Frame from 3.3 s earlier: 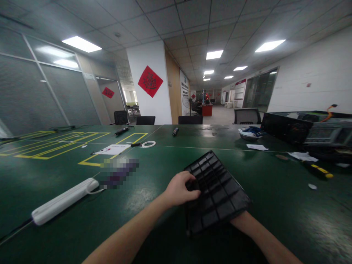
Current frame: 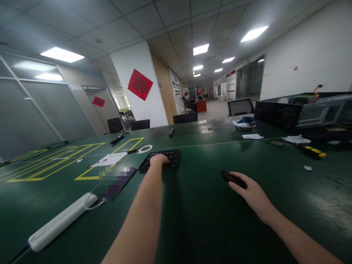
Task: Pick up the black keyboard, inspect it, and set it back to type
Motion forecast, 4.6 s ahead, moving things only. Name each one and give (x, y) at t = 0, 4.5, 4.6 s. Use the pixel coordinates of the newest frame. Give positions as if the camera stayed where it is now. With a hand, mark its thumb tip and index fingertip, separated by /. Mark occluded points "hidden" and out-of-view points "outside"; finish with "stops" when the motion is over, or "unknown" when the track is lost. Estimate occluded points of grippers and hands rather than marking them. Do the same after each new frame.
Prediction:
black keyboard-like gridded tray: (161, 160) (232, 202) (216, 182)
left hand: (169, 161)/(165, 158) (214, 202)/(208, 190) (201, 183)/(196, 178)

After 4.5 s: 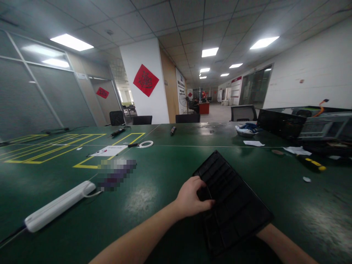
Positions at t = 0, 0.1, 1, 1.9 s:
black keyboard-like gridded tray: (231, 203) (216, 182) (166, 157) (166, 157)
left hand: (212, 202)/(207, 190) (201, 182)/(196, 177) (171, 179)/(172, 182) (174, 186)/(173, 186)

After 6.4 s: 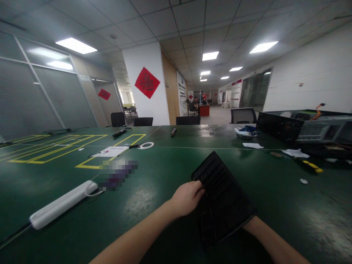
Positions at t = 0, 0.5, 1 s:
left hand: (203, 191)/(202, 194) (202, 192)/(204, 193) (206, 196)/(203, 184)

